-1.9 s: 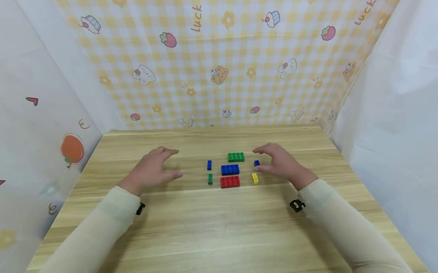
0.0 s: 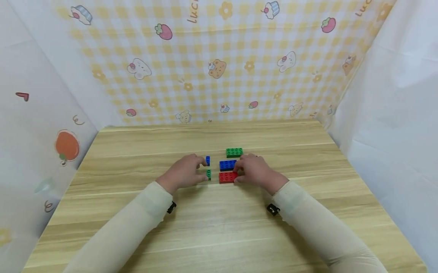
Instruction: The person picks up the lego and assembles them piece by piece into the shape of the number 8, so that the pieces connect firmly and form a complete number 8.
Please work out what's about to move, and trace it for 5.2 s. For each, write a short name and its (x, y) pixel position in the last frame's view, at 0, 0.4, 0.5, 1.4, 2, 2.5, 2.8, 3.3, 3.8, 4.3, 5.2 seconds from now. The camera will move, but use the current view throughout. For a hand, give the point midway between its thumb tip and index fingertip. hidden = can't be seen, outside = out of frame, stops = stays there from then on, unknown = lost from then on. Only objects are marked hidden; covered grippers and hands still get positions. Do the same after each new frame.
small green lego brick: (209, 174) (209, 174) (209, 174) (210, 174) (217, 173) (220, 174) stops
left hand: (204, 174) (205, 175) (205, 175) (206, 175) (215, 175) (217, 175) stops
right hand: (233, 179) (233, 179) (233, 179) (233, 179) (233, 179) (233, 179) (233, 179) (233, 179) (233, 179) (232, 179) (250, 165)

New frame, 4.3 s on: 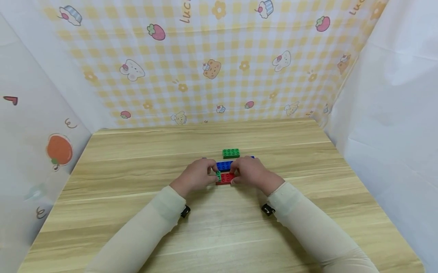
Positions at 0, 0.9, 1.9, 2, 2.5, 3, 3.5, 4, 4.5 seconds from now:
small yellow lego brick: hidden (251, 175) (251, 174) (250, 174) (249, 174) (248, 173) (241, 174) (236, 175) (233, 175)
right hand: (229, 180) (246, 166) (249, 176) (249, 176) (249, 176) (247, 176) (240, 176) (234, 176) (232, 177)

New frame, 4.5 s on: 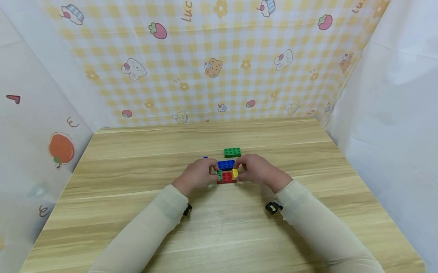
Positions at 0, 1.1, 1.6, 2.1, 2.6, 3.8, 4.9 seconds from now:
right hand: (233, 176) (232, 177) (231, 177) (232, 177) (231, 177) (231, 177) (232, 162)

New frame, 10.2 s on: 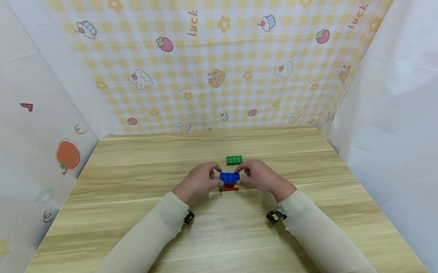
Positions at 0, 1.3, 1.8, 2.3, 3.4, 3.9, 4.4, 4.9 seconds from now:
left hand: (220, 180) (219, 181) (219, 182) (219, 182) (219, 182) (209, 172) (205, 168) (206, 170)

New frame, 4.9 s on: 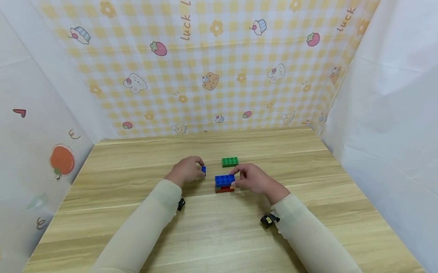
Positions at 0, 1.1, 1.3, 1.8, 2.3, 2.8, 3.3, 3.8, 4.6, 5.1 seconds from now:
small blue lego brick: (203, 171) (205, 171) (206, 170) (211, 171) (215, 175) stops
left hand: (201, 172) (203, 174) (204, 173) (208, 173) (213, 178) (215, 179) stops
right hand: (228, 181) (229, 181) (228, 181) (228, 181) (229, 181) (229, 181) (229, 181) (229, 181) (229, 180) (243, 162)

